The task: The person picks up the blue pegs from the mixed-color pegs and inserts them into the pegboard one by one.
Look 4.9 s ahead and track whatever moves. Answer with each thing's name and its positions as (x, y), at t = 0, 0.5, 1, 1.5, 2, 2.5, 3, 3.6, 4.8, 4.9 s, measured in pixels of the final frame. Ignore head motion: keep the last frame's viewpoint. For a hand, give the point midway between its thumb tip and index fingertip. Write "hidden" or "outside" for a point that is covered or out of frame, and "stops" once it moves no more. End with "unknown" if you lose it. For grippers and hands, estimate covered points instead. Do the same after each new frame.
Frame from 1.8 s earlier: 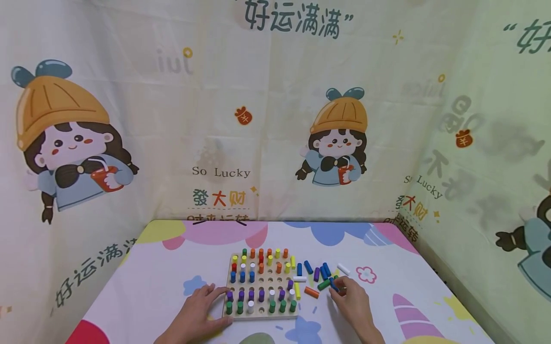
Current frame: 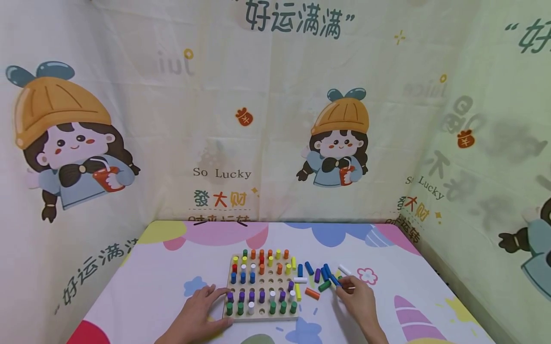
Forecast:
blue peg: (334, 280) (323, 276) (308, 274) (295, 275) (284, 275) (274, 276) (269, 278) (264, 279) stops
right hand: (339, 290) (328, 285) (312, 281) (299, 282) (287, 282) (277, 281) (272, 284) (266, 281) (260, 278) (260, 279)

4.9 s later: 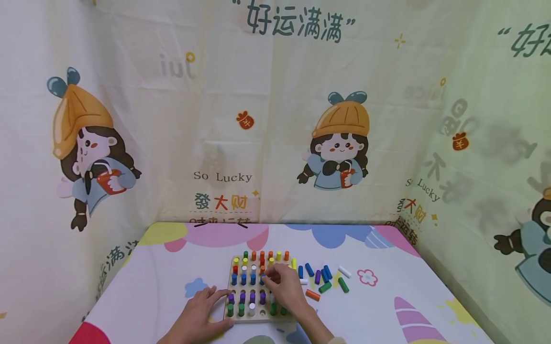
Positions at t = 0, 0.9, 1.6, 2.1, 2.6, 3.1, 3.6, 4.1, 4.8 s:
right hand: (262, 280) (277, 279) (292, 276) (299, 278) (299, 277) (298, 276) (300, 277) stops

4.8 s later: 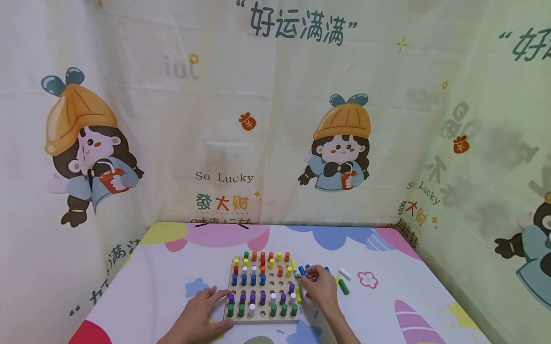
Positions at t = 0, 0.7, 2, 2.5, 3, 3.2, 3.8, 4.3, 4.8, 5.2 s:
blue peg: (302, 271) (294, 271) (280, 274) (275, 279) stops
right hand: (304, 279) (296, 279) (283, 281) (278, 282) (274, 280) (272, 278) (274, 281) (284, 281) (291, 283) (296, 283)

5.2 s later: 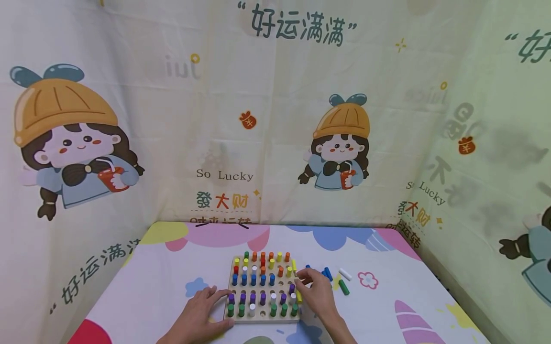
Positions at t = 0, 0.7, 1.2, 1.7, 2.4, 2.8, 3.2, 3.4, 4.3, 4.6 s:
right hand: (296, 282) (305, 282) (309, 279) (311, 277) (311, 277) (312, 278) (312, 278) (313, 277) (313, 282) (312, 283)

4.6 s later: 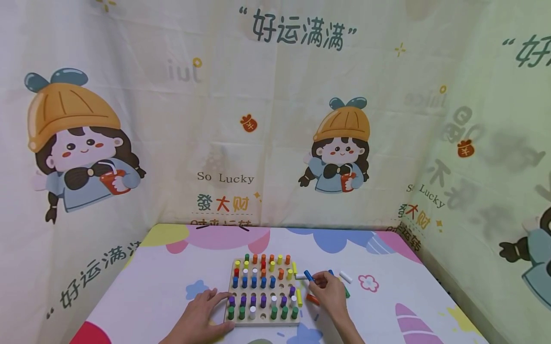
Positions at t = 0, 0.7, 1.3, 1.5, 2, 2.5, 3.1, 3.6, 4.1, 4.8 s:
blue peg: (308, 275) (303, 277) (297, 277) (295, 278) (289, 279) (285, 280) stops
right hand: (313, 285) (308, 286) (301, 285) (299, 286) (293, 284) (288, 284) (286, 286) (282, 281) (286, 283) (301, 286)

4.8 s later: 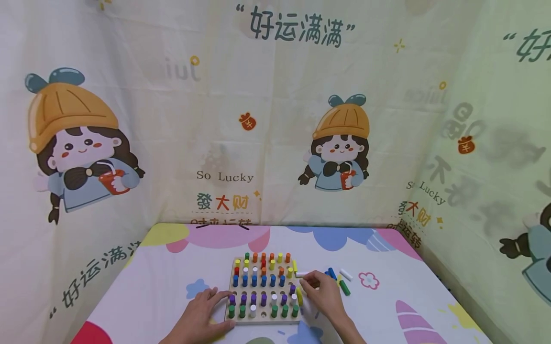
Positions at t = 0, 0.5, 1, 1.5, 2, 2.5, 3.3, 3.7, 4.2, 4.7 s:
right hand: (301, 284) (314, 285) (323, 286) (329, 286) (330, 286) (329, 285) (332, 284) (332, 284) (331, 285) (327, 283)

